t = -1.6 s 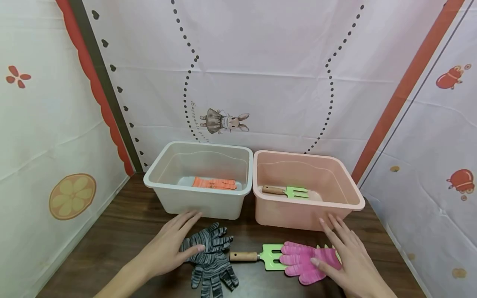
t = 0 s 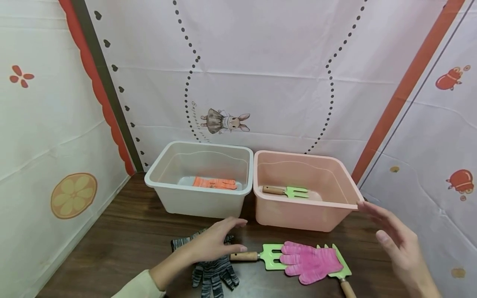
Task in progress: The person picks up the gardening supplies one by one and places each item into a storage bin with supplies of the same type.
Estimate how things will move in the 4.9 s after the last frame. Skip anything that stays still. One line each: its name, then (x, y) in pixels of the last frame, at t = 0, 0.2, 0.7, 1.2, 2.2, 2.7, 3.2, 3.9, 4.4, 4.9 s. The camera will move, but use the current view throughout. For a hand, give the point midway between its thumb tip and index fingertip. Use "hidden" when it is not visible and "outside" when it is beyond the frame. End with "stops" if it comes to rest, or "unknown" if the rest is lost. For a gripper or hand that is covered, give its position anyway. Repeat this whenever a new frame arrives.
left hand: (244, 235) (246, 238) (247, 246) (246, 249) (247, 259) stops
right hand: (369, 216) (372, 211) (373, 196) (373, 188) (365, 189) (357, 191) stops

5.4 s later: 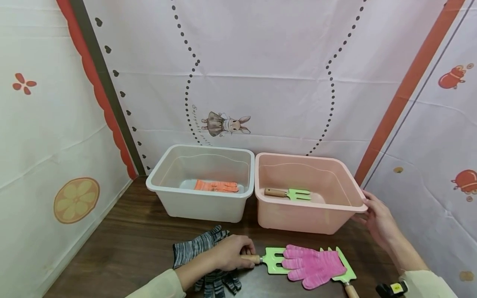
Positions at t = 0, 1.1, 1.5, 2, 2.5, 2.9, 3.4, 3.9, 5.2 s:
green garden fork with wooden handle: (268, 260) (268, 260) (268, 260) (266, 258) (261, 253) (258, 246) (262, 243) (269, 243) (279, 241)
left hand: (251, 262) (252, 262) (252, 263) (250, 258) (244, 251) (243, 247) (245, 245) (253, 247) (262, 245)

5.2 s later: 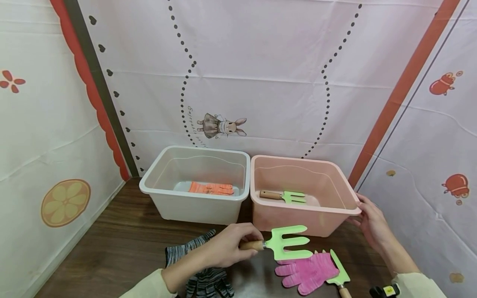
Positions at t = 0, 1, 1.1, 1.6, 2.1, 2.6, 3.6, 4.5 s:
green garden fork with wooden handle: (274, 243) (282, 239) (282, 238) (282, 231) (281, 222) (286, 215) (290, 200) (288, 192)
left hand: (257, 248) (265, 243) (265, 242) (266, 235) (265, 227) (270, 220) (274, 205) (272, 195)

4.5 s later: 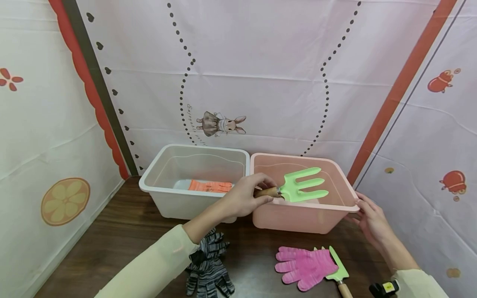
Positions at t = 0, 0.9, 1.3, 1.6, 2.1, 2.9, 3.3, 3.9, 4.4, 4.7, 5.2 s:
green garden fork with wooden handle: (288, 190) (291, 183) (294, 182) (294, 180) (296, 179) (297, 185) (297, 190) (297, 193) (298, 189) (303, 185) (302, 189)
left hand: (272, 193) (276, 188) (280, 187) (281, 186) (284, 185) (283, 189) (283, 194) (283, 197) (285, 193) stops

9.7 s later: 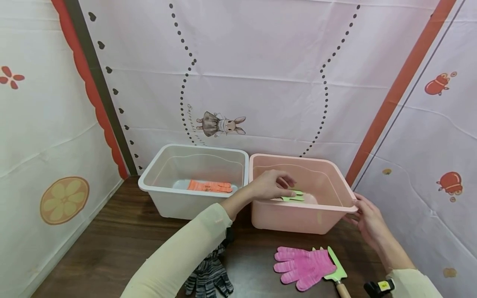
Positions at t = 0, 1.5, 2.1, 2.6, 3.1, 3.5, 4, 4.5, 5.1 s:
left hand: (293, 191) (325, 214) (330, 235) (327, 250) (330, 266) (333, 278) (335, 288) (343, 288) (345, 291)

